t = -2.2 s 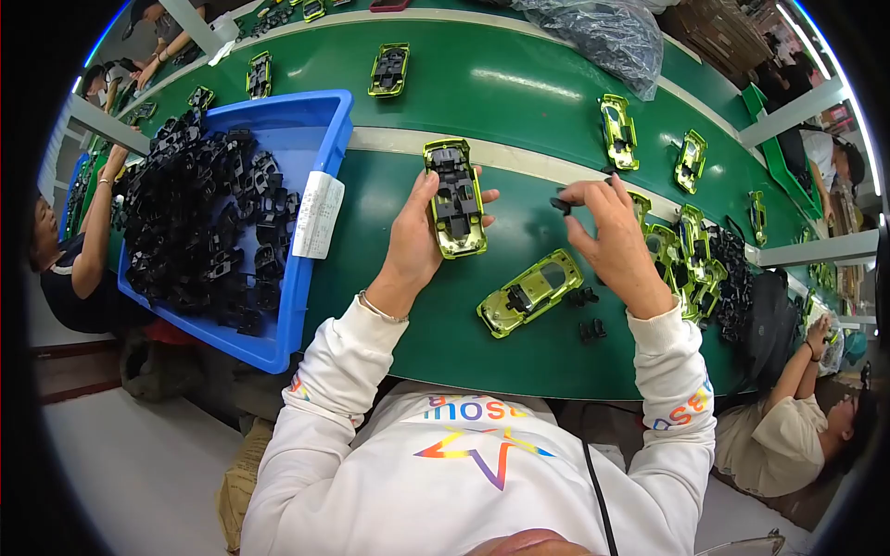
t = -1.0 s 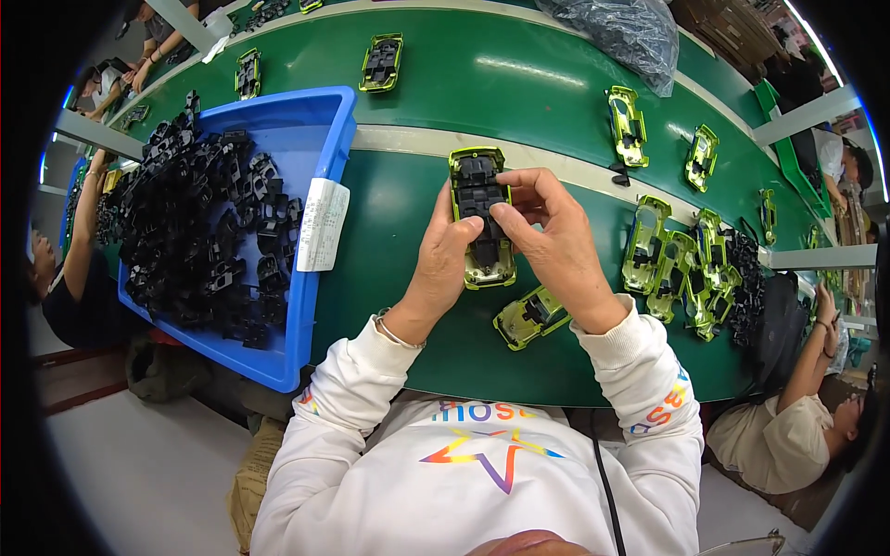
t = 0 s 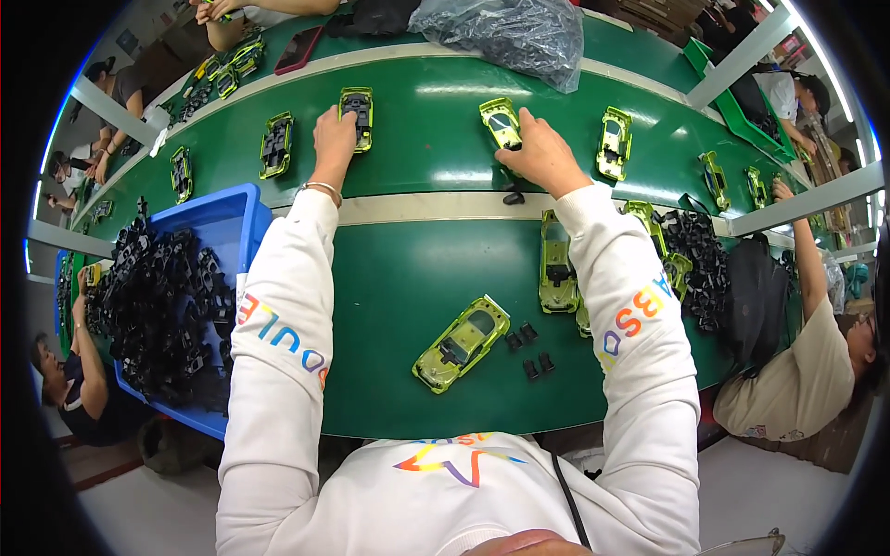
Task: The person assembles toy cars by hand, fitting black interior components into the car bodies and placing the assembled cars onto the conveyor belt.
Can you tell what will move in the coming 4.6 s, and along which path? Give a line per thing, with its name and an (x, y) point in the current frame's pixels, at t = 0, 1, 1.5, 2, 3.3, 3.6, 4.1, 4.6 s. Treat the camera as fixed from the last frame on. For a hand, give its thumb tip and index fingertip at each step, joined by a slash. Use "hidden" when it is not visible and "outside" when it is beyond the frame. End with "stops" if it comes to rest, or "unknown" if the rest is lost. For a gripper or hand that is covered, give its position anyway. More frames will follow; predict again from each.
lime green toy car body: (356, 120) (282, 147) stops
lime green toy car body: (502, 126) (341, 256) (366, 286) (332, 265) (308, 267) (303, 269) (310, 270) (311, 276)
black plastic car interior: hidden (214, 316) (214, 316) (193, 296) (315, 268) (308, 264) (309, 264) (306, 271)
small black seat piece: (513, 193) (430, 215) hidden hidden (482, 253) stops
left hand: (351, 113)/(341, 108) (316, 240)/(350, 220) (348, 249)/(365, 227) (349, 269)/(345, 232) (289, 268)/(322, 231) (292, 271)/(325, 239) (297, 272)/(327, 240) (298, 270)/(335, 231)
right hand: (501, 155)/(523, 118) (457, 220)/(447, 185) (243, 291)/(218, 297) (222, 300)/(195, 284) (335, 287)/(348, 254) (327, 294)/(331, 256) (332, 301)/(329, 266) (330, 306)/(318, 266)

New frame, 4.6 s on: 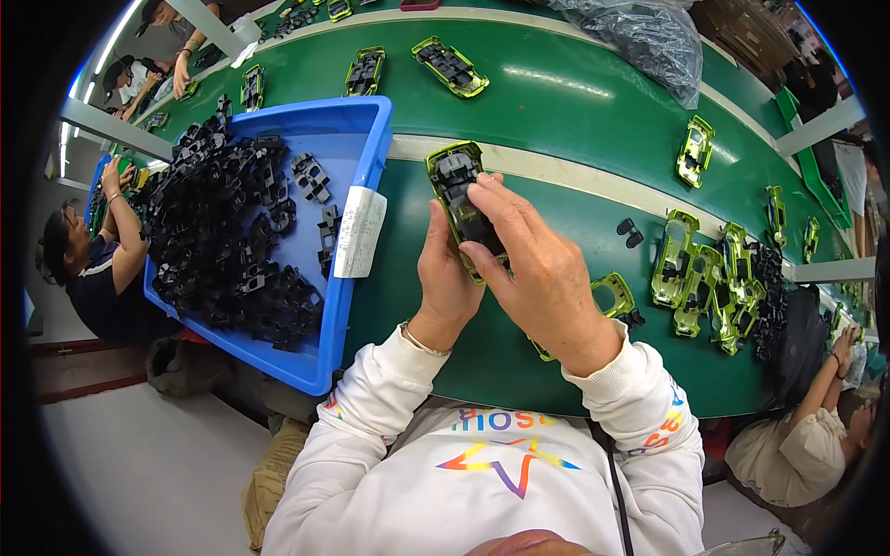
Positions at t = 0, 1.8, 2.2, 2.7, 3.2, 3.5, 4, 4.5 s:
lime green toy car body: (464, 208) (489, 210) (488, 213) (493, 218) (503, 173) (503, 76) (471, 65) (471, 65)
lime green toy car body: (694, 152) (694, 152) (694, 152) (694, 152) (694, 152) (678, 140) (639, 131) (568, 201)
black plastic car interior: (466, 200) (486, 202) (484, 202) (490, 204) (504, 164) (507, 70) (469, 63) (469, 63)
small black seat piece: (630, 232) (500, 219) (489, 208) (490, 205) hidden hidden hidden hidden
left hand: (427, 201)/(476, 172) (469, 204)/(484, 169) (484, 218)/(482, 170) (489, 226)/(490, 177) (498, 169)/(512, 148) (500, 70)/(503, 61) (547, 93)/(516, 66) (563, 166)/(551, 140)
right hand: (470, 247)/(476, 199) (512, 218)/(504, 201) (510, 209)/(513, 198) (510, 218)/(518, 193) (556, 185)/(554, 161) (654, 143)/(683, 127) (649, 145)/(651, 119) (584, 194)/(575, 165)

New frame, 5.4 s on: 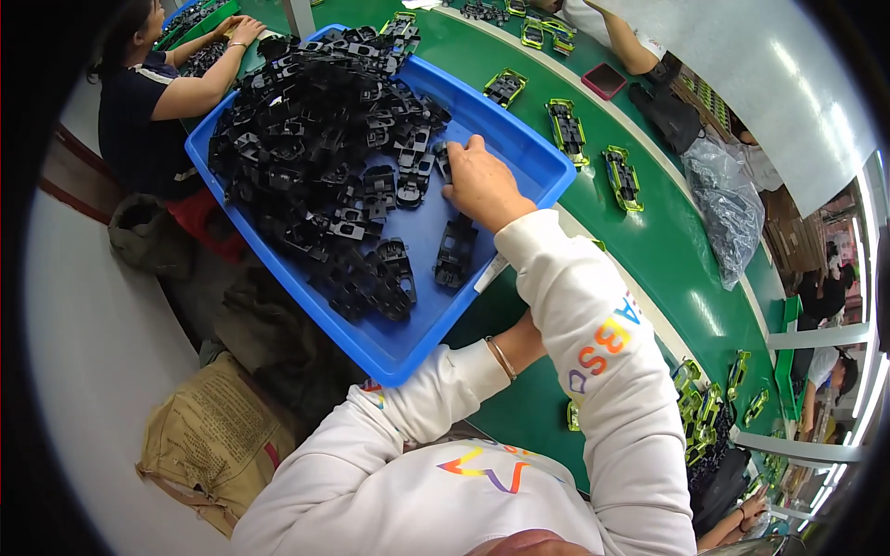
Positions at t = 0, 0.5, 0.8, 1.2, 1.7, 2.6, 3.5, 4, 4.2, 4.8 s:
lime green toy car body: (605, 297) (583, 285) (603, 304) (598, 295) (600, 302) (603, 300) (593, 303) (592, 308) (589, 303) (574, 293)
black plastic car interior: (445, 163) (616, 281) (596, 298) (591, 286) (592, 288) (587, 285) (583, 290) (583, 294) (581, 288) (569, 278)
left hand: (566, 284)/(587, 273) (554, 243)/(592, 250) (565, 259)/(599, 271) (556, 254)/(592, 262) (562, 258)/(597, 270) (557, 258)/(600, 270) (564, 261)/(601, 280) (565, 265)/(601, 285) (563, 266)/(600, 286) (588, 294)/(599, 262)
right hand: (445, 191)/(454, 149) (603, 306)/(626, 273) (579, 326)/(607, 304) (575, 331)/(602, 298) (577, 334)/(600, 297) (580, 339)/(607, 306) (579, 340)/(596, 300) (580, 347)/(593, 306) (576, 343)/(591, 303) (672, 381)/(683, 364)

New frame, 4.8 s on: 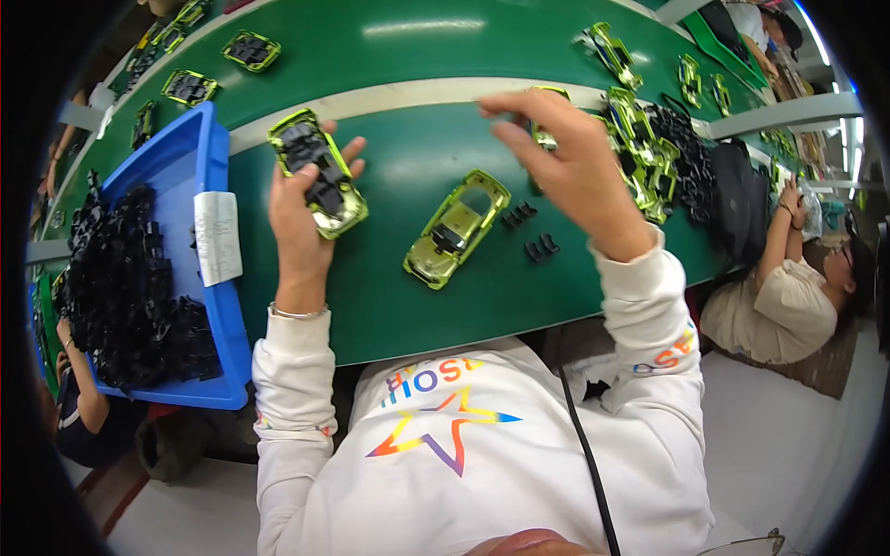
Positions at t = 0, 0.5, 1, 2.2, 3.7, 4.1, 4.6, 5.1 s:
lime green toy car body: (317, 174) (361, 164) (358, 163) (356, 174) (282, 47) stops
lime green toy car body: (612, 56) (612, 56) (612, 56) (612, 56) (447, 44) (284, 198) hidden hidden
black plastic car interior: (313, 164) (357, 155) (349, 153) (347, 160) (273, 49) stops
small black seat piece: (519, 215) (538, 191) (355, 163) (337, 159) hidden hidden hidden hidden
left hand: (314, 167)/(314, 125) (349, 159)/(358, 116) (310, 151)/(339, 116) (344, 180)/(336, 121) (420, 69)/(381, 55) (312, 146)/(340, 137) (409, 145)/(413, 127) (377, 182)/(383, 165)
right hand: (494, 142)/(485, 112) (533, 200)/(533, 188) (361, 164)/(363, 153) (358, 171)/(367, 151) (479, 78)/(481, 43) (166, 233)/(92, 203) (113, 270)/(95, 295) (113, 259)/(100, 283)

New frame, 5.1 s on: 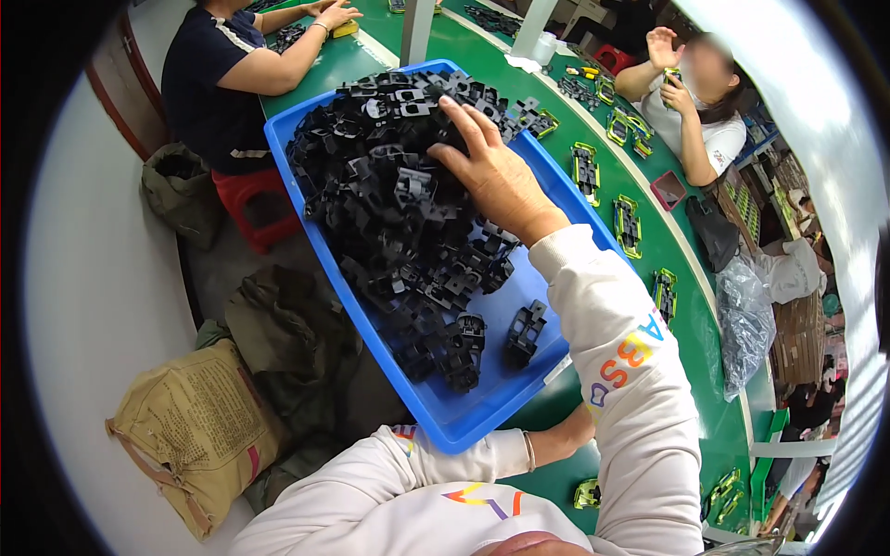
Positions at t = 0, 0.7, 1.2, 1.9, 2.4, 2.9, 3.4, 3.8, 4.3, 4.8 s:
lime green toy car body: hidden (624, 393) (650, 415) (668, 428) (692, 464) (691, 456) (690, 452) (689, 454) (690, 459) (661, 437)
bunch of black plastic car interiors: (445, 139) (712, 380) (656, 461) (688, 460) stops
black plastic car interior: hidden hidden hidden (666, 439) (642, 429) (643, 427) (645, 419) (646, 420) (642, 415) (628, 392)
left hand: (585, 408)/(592, 400) (589, 344)/(599, 353) (619, 356)/(619, 362) (633, 370)/(634, 375) (635, 379)/(651, 401) (629, 383)/(645, 405) (629, 383)/(648, 402) (627, 385)/(645, 415) (635, 398)/(647, 413) (637, 391)/(642, 371)
right hand: (468, 171)/(438, 152) (661, 357)/(687, 331) (633, 473)/(640, 438) (678, 436)/(688, 422) (636, 457)/(646, 458) (631, 457)/(645, 457) (626, 449)/(642, 456) (625, 455)/(642, 440) (621, 457)/(642, 435) (663, 511)/(672, 503)

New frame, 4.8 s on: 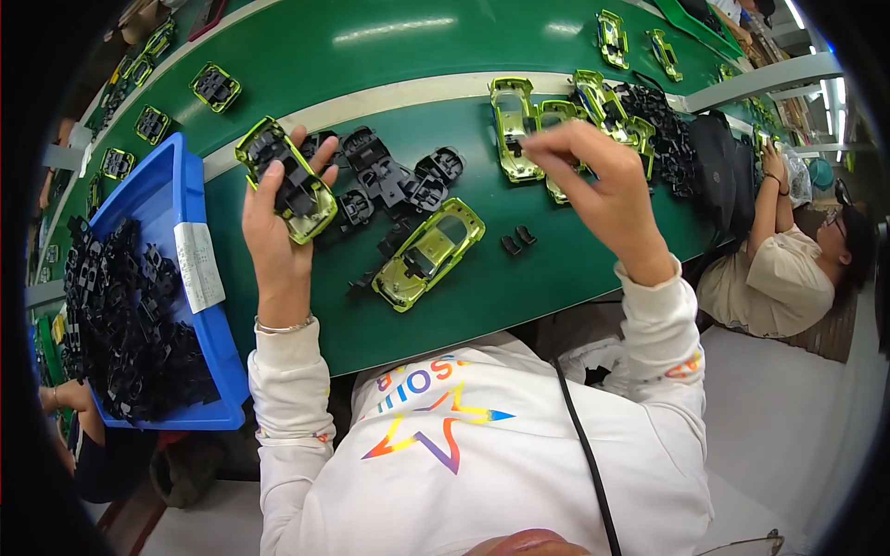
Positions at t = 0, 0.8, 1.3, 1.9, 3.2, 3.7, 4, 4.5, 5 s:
lime green toy car body: (286, 179) (303, 184) (283, 185) (317, 189) (314, 204) (333, 202) (296, 139) (250, 72) (256, 58)
black plastic car interior: (282, 171) (298, 174) (272, 174) (308, 176) (306, 187) (324, 187) (291, 126) (250, 67) (255, 55)
small black seat piece: (517, 240) (352, 187) (326, 185) (333, 177) (341, 186) (345, 182) hidden hidden hidden
left hand: (271, 167)/(276, 137) (264, 181)/(304, 128) (330, 199)/(295, 134) (332, 203)/(323, 150) (342, 211)/(346, 138) (350, 208)/(350, 150) (297, 136)/(303, 97) (247, 63)/(240, 66) (392, 117)/(401, 80)
right hand: (529, 168)/(518, 150) (366, 183)/(352, 161) (340, 183)/(347, 160) (344, 181)/(344, 142) (393, 208)/(370, 191) (403, 212)/(371, 196) (427, 181)/(395, 151) (526, 180)/(520, 154) (503, 86)/(505, 77)

